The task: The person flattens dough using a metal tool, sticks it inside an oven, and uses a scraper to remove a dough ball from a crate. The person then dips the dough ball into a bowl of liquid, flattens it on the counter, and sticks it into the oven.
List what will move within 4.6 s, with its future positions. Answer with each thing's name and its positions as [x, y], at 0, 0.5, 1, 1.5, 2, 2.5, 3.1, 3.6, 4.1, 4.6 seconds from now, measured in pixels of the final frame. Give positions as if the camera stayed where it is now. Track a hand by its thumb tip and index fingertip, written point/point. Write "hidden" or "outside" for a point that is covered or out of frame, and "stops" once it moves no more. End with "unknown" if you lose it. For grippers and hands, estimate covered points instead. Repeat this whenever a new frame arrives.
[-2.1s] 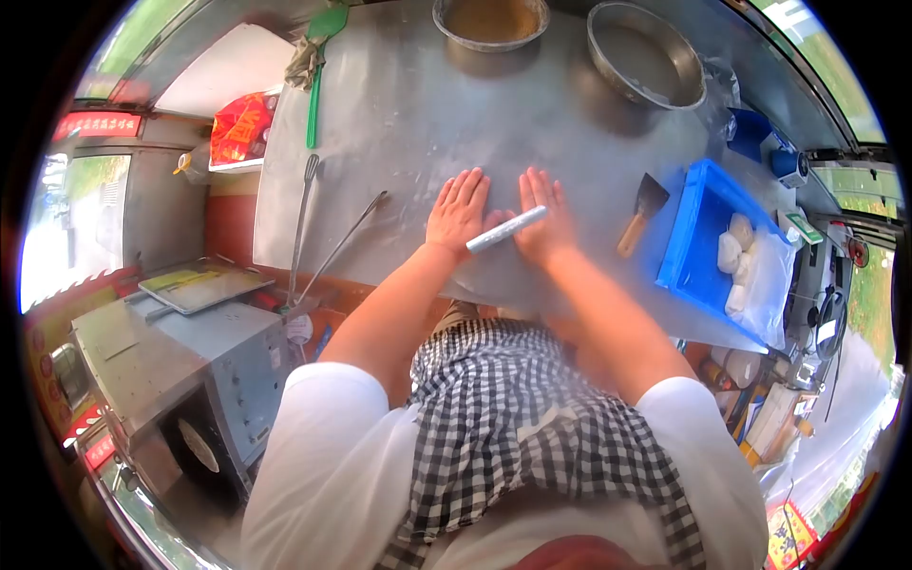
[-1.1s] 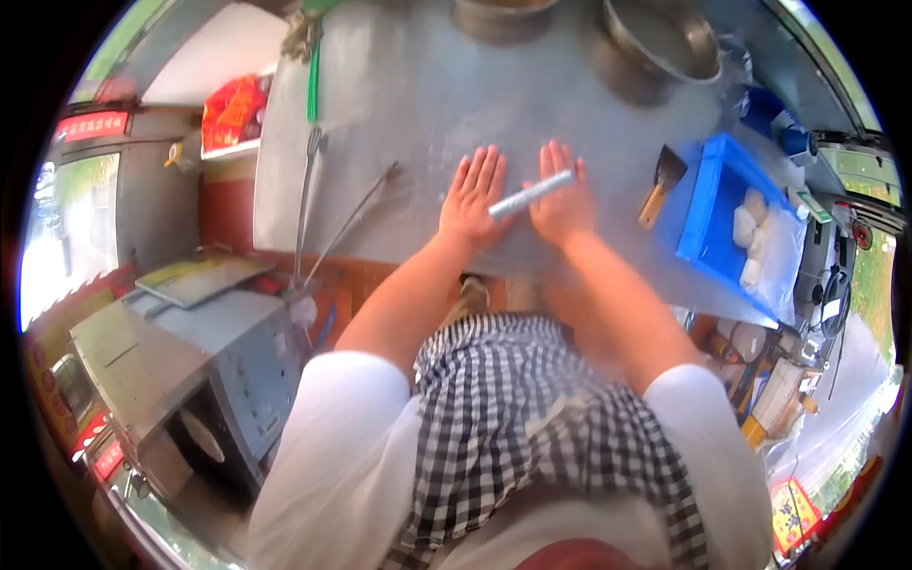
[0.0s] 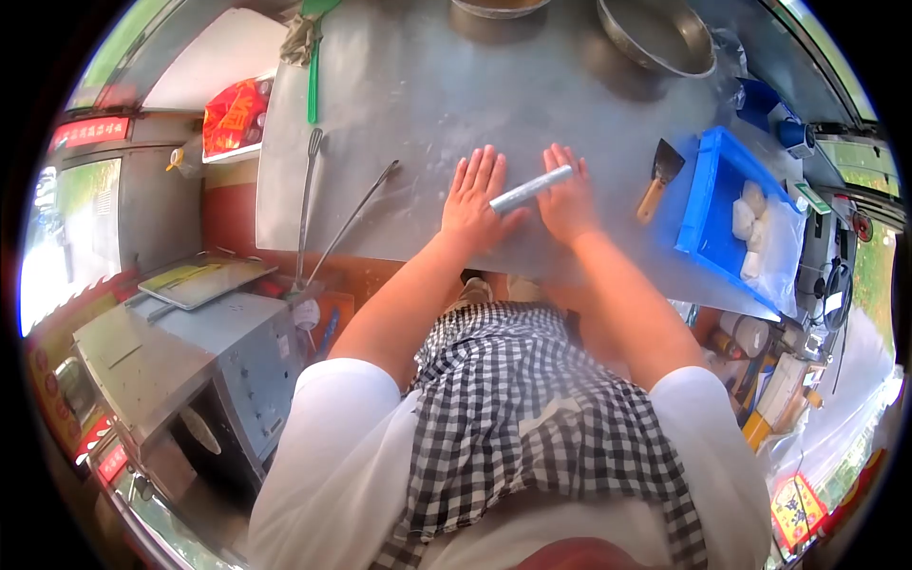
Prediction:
round metal dough press with handle: [522, 201] [524, 198] [522, 200] [522, 197] [526, 196] [525, 202] [520, 200] [530, 193] [419, 50] [387, 82]
left hand: [524, 211]/[501, 155] [525, 204]/[499, 147] [521, 199]/[497, 145] [523, 201]/[499, 145] [529, 208]/[506, 144] [529, 213]/[514, 159] [483, 163]/[472, 136] [534, 187]/[533, 171] [407, 38]/[403, 28] [381, 65]/[374, 53]
right hand: [540, 188]/[550, 151] [538, 181]/[549, 145] [527, 179]/[538, 142] [532, 180]/[543, 142] [543, 178]/[548, 143] [539, 188]/[548, 149] [540, 190]/[553, 155] [599, 182]/[610, 162] [590, 187]/[603, 179] [566, 196]/[583, 200]

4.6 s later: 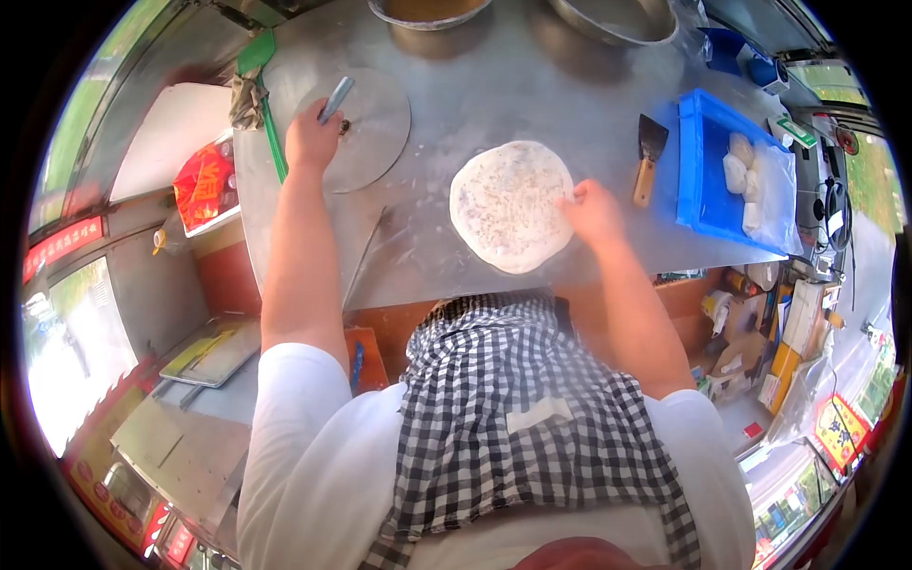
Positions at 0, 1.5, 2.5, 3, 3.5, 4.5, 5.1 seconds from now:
round metal dough press with handle: [349, 128] [344, 150] stops
flattened round of dough: [512, 205] [513, 204] [437, 317] [349, 453] [318, 522] [302, 515] [295, 513]
left hand: [338, 112]/[327, 100] [495, 212]/[483, 194] [450, 301]/[427, 260] [314, 478]/[308, 464] [314, 539]/[303, 537] [290, 515]/[278, 513] [302, 528]/[294, 532]
right hand: [560, 200]/[577, 199] [537, 199]/[536, 201] [480, 400]/[466, 376] [426, 503]/[403, 493] [362, 532]/[355, 528] [316, 533]/[312, 528] [317, 527]/[313, 523]

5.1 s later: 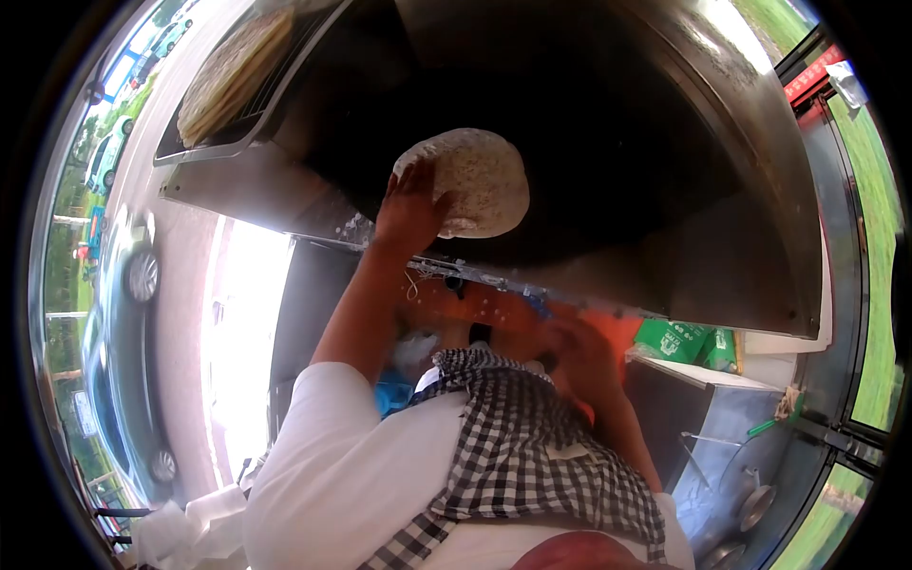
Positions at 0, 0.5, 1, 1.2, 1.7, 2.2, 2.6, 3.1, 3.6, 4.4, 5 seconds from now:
flattened round of dough: [465, 182] [473, 185] [492, 186] [495, 186] [503, 186] [514, 188] [521, 189] [527, 190] [534, 186] [555, 186] [568, 181]
left hand: [453, 199]/[433, 161] [437, 203]/[410, 164] [475, 199]/[450, 155] [504, 215]/[490, 168] [553, 211]/[545, 162] [558, 209]/[559, 161] [538, 286]/[548, 231] [499, 269]/[495, 210] [519, 284]/[525, 223] [524, 208]/[504, 158] [536, 263]/[540, 206]
right hand: [551, 336]/[551, 322] [547, 341]/[546, 327] [543, 333]/[547, 319] [544, 332]/[546, 317] [548, 334]/[549, 322] [557, 343]/[558, 329] [555, 341]/[555, 326] [541, 274]/[555, 245] [539, 262]/[559, 224] [562, 248]/[592, 218] [560, 257]/[587, 224]

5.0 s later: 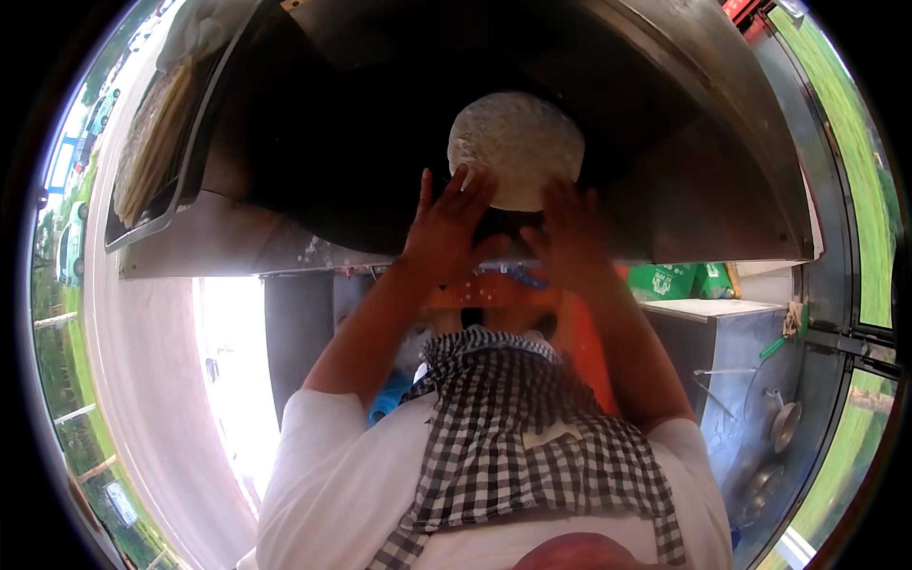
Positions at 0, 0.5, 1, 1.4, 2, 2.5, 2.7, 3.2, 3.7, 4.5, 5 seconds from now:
flattened round of dough: [516, 150] [525, 140] [521, 133] [534, 133] [541, 133] [546, 128] [546, 126] [547, 121] [533, 102] [553, 109] [553, 109]
left hand: [503, 241]/[493, 182] [564, 246]/[572, 185] [597, 196]/[594, 145] [581, 212]/[587, 161] [522, 175]/[504, 126] [548, 193]/[540, 143] [555, 195]/[551, 148] [549, 158]/[532, 112] [580, 169]/[573, 128] [552, 156]/[533, 112] [543, 258]/[531, 215]
right hand: [527, 229]/[547, 188] [572, 226]/[585, 191] [578, 261]/[589, 236] [579, 267]/[587, 249] [574, 273]/[577, 258] [568, 279]/[572, 264] [566, 280]/[569, 265] [572, 280]/[575, 265] [584, 280]/[586, 265] [620, 294]/[620, 278] [658, 320]/[659, 305]

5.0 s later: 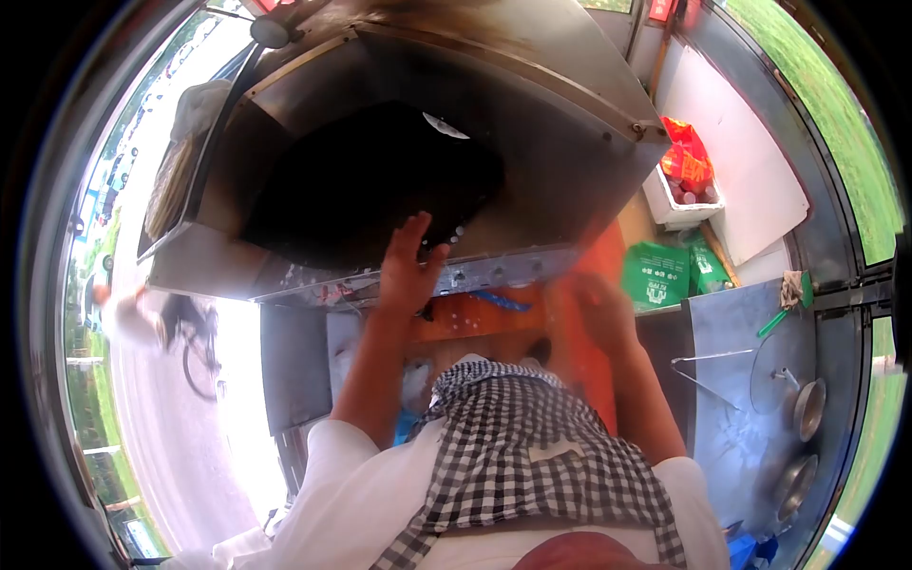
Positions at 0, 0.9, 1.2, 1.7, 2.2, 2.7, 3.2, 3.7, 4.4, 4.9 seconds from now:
scraper with wooden handle: hidden [732, 513] [732, 513] [732, 513] [735, 515] [733, 495] [754, 516] [735, 566] stops
left hand: [443, 249]/[426, 215] [572, 359]/[577, 328] [667, 421]/[681, 397] [725, 447]/[741, 434] [744, 454]/[756, 442] [734, 484]/[746, 471] [744, 484]/[754, 473] [745, 535]/[753, 526] [716, 564]/[725, 557] [714, 564]/[724, 558]
right hand: [578, 293]/[576, 278] [683, 434]/[690, 421] [719, 493]/[722, 484] [728, 522]/[730, 517] [726, 520]/[726, 520] [729, 513]/[729, 513] [752, 537]/[754, 531] outside stops

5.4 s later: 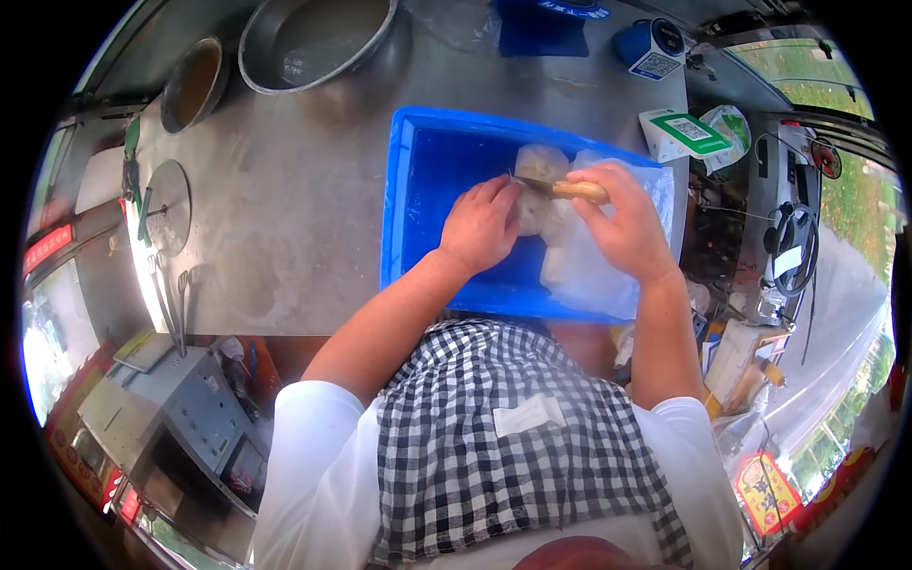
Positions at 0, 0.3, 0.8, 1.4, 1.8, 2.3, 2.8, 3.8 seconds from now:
scraper with wooden handle: [556, 188] [551, 188] [545, 186] [551, 198] [606, 209] [599, 251] [592, 250] [589, 244]
right hand: [582, 201]/[575, 179] [576, 202]/[572, 181] [561, 195]/[558, 177] [562, 202]/[559, 184] [623, 211]/[631, 198] [609, 250]/[624, 243] [599, 248]/[617, 241] [602, 245]/[612, 242]

